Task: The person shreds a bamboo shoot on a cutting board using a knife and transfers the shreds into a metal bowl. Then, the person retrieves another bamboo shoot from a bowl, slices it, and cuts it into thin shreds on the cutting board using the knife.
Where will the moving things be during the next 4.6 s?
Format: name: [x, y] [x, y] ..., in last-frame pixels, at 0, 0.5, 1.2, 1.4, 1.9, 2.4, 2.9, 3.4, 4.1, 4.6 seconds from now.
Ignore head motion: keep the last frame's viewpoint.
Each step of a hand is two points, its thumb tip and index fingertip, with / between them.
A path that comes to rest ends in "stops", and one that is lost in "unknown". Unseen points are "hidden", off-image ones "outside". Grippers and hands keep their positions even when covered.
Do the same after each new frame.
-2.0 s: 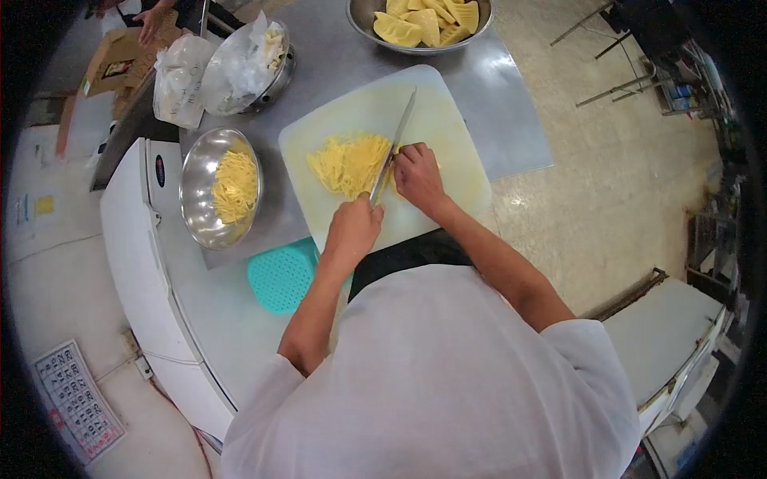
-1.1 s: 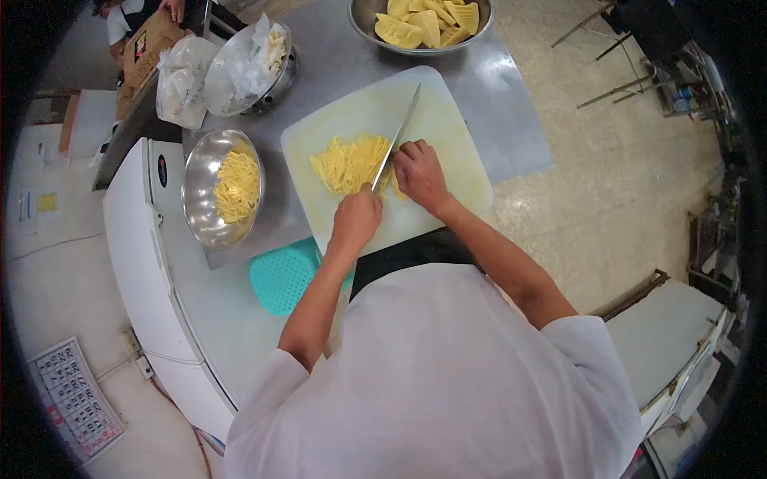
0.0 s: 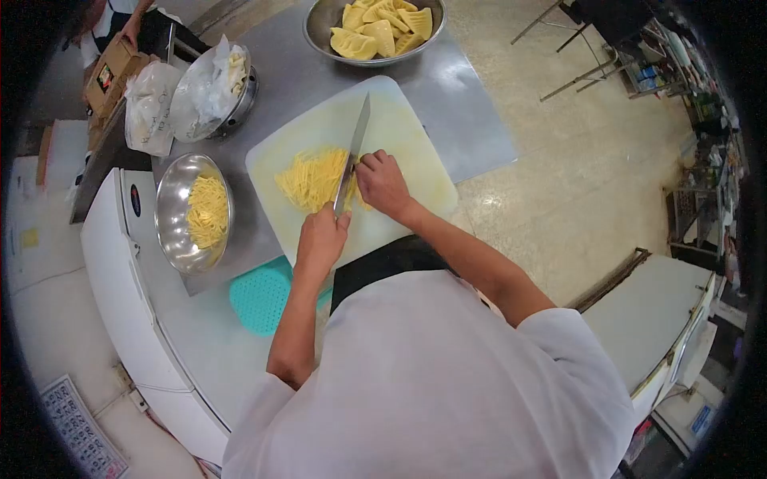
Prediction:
steel cleaver with wooden handle: [354, 153] [352, 150] [357, 151] [360, 159] [361, 162] [362, 162] [362, 155] [367, 167] [370, 169] [373, 164]
left hand: [348, 216]/[336, 220] [345, 210]/[335, 214] [350, 208]/[338, 210] [352, 219]/[340, 218] [352, 221]/[339, 225] [355, 223]/[344, 230] [352, 211]/[340, 217] [355, 228]/[343, 231] [359, 232]/[346, 236] [363, 227]/[348, 230]
right hand: [360, 176]/[362, 173] [360, 175]/[360, 171] [369, 174]/[367, 169] [370, 176]/[367, 169] [370, 176]/[369, 170] [372, 175]/[370, 169] [374, 173]/[372, 167] [377, 176]/[376, 170] stops

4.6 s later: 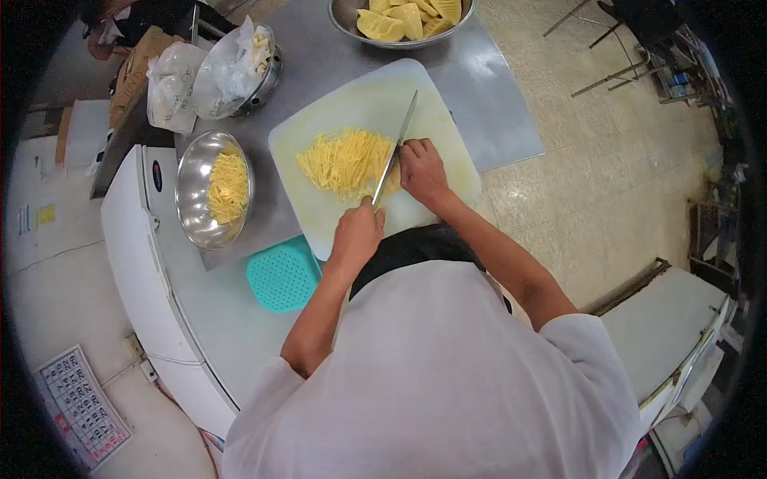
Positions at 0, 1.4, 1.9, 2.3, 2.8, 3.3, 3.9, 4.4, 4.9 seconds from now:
steel cleaver with wooden handle: [397, 147] [402, 149] [404, 150] [402, 145] [407, 149] [410, 147] stops
left hand: [382, 210]/[368, 212] [390, 215]/[373, 212] [391, 211]/[373, 210] [389, 209]/[374, 213] [394, 214]/[379, 216] [397, 209]/[380, 211] [396, 213]/[380, 214] [400, 214]/[382, 215] [402, 209]/[383, 209]
right hand: [404, 159]/[403, 153] [409, 165]/[408, 157] [408, 165]/[409, 156] [415, 166]/[412, 157] [412, 168]/[411, 161] [413, 169]/[412, 159] stops

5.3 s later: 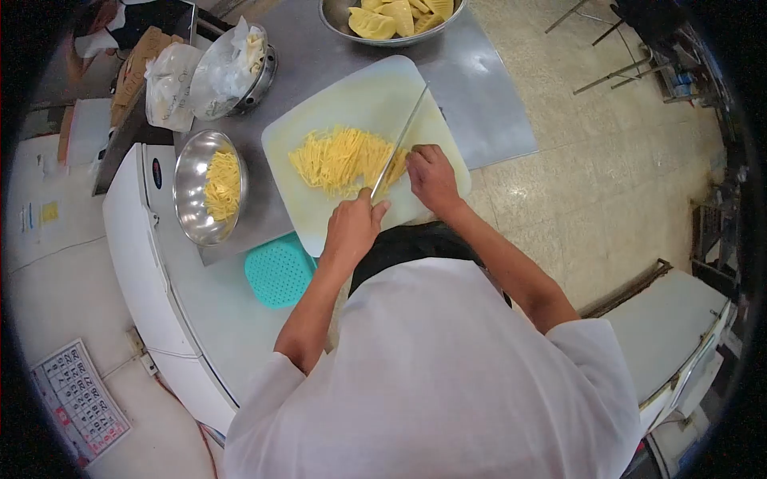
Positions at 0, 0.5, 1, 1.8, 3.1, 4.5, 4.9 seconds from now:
steel cleaver with wooden handle: [400, 139] [404, 145] [406, 144] [408, 141] [417, 133] [360, 146] [287, 147]
shredded yellow bamboo shoot: [346, 160] [347, 160] [347, 159] [347, 160] [349, 159] [323, 162] [332, 162]
left hand: [385, 203]/[366, 205] [390, 209]/[372, 211] [392, 205]/[375, 209] [395, 200]/[376, 200] [404, 191]/[386, 193] [357, 210]/[350, 210] [303, 198]/[294, 200]
right hand: [411, 165]/[411, 158] [408, 166]/[407, 158] [411, 164]/[408, 157] [417, 168]/[412, 158] [420, 167]/[416, 159] [428, 171]/[425, 158] [355, 160]/[364, 137]

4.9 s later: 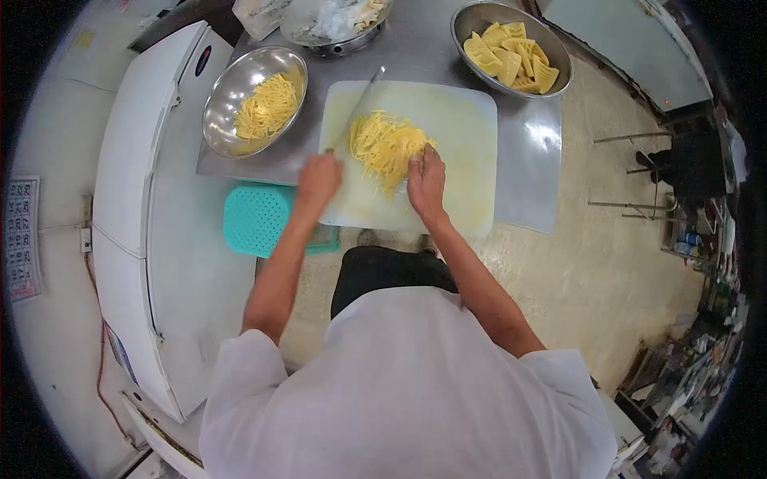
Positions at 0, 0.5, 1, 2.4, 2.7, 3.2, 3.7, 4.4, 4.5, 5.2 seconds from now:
steel cleaver with wooden handle: [357, 110] [334, 161] [358, 129] [359, 121] [405, 173] [432, 149] [202, 175] [353, 134] [356, 131] [360, 125]
shredded yellow bamboo shoot: [388, 147] [407, 162] [385, 107] [266, 107] stops
left hand: [343, 163]/[332, 159] [340, 207]/[338, 215] [376, 199]/[373, 204] [355, 182]/[351, 174] [382, 229]/[378, 226] [424, 210]/[429, 227] [210, 246]/[233, 261] [336, 187]/[329, 197] [341, 183]/[335, 190] [350, 180]/[345, 187]
right hand: [412, 158]/[428, 144] [427, 157]/[441, 141] [349, 132]/[386, 90] [440, 184]/[434, 175] [474, 160]/[473, 144] [422, 203]/[431, 167] [234, 97]/[228, 78] [499, 61]/[499, 52] [490, 72]/[475, 52] [481, 62]/[490, 48]

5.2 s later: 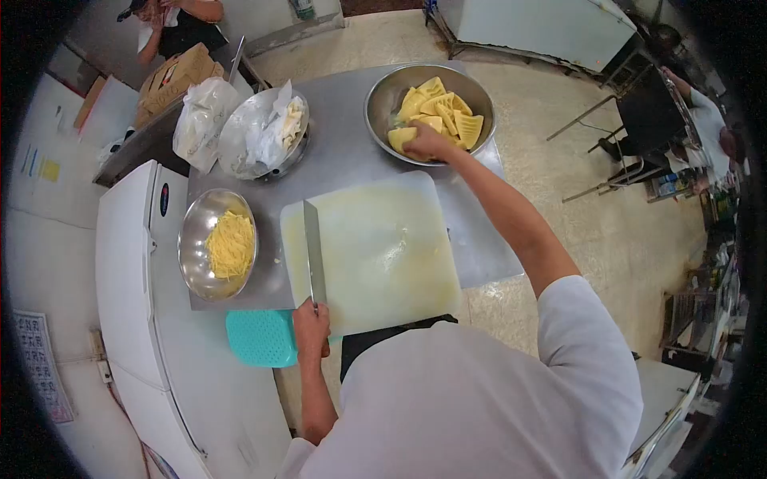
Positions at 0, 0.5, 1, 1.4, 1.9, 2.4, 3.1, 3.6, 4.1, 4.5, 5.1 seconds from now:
steel cleaver with wooden handle: [314, 251] [309, 258] [299, 265] [297, 271] [315, 248] [316, 256] [315, 255] [314, 251] [316, 252] stops
yellow bamboo shoot wedge: [405, 141] [448, 120] [329, 264] [336, 256] [340, 263] stops
left hand: [322, 304]/[320, 309] [309, 309]/[308, 313] [300, 312]/[294, 306] [299, 319]/[291, 306] [319, 301]/[314, 295] [322, 306]/[314, 300] [322, 304]/[314, 295] [325, 308]/[317, 298] [323, 305]/[317, 297] stops
right hand: [403, 143]/[409, 122] [460, 98]/[451, 108] [322, 250]/[314, 239] [334, 241]/[328, 225] [332, 242]/[326, 237] stops

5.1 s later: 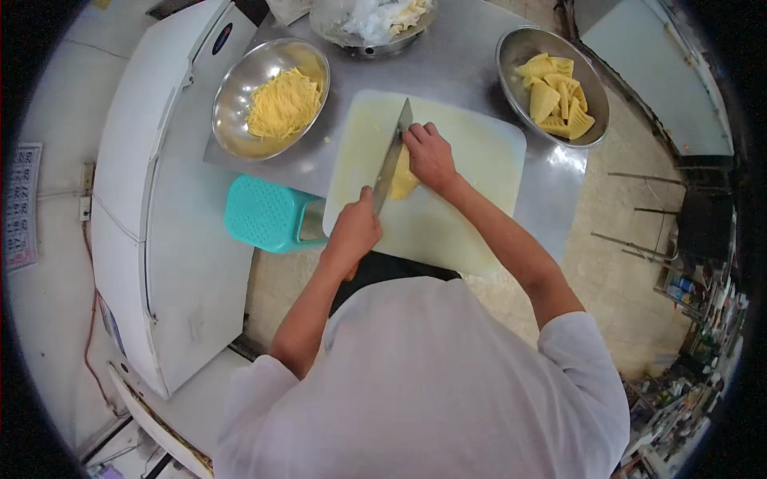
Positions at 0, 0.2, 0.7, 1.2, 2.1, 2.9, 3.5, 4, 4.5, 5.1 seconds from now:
steel cleaver with wooden handle: [392, 154] [390, 147] [393, 149] [393, 150] [396, 151] [400, 155] [401, 157] [403, 157] [404, 159] [409, 156]
left hand: [370, 208]/[366, 191] [370, 210]/[366, 192] [371, 215]/[368, 195] [372, 214]/[369, 197] [374, 217]/[370, 200] [375, 216]/[372, 196] [376, 215]/[371, 194] [375, 218]/[372, 196] [379, 215]/[375, 192] [379, 222]/[378, 202]
right hand: [412, 149]/[404, 137] [412, 146]/[405, 135] [413, 144]/[407, 135] [414, 145]/[407, 133] [421, 152]/[411, 138] [420, 152]/[414, 138] [423, 150]/[417, 138] stops

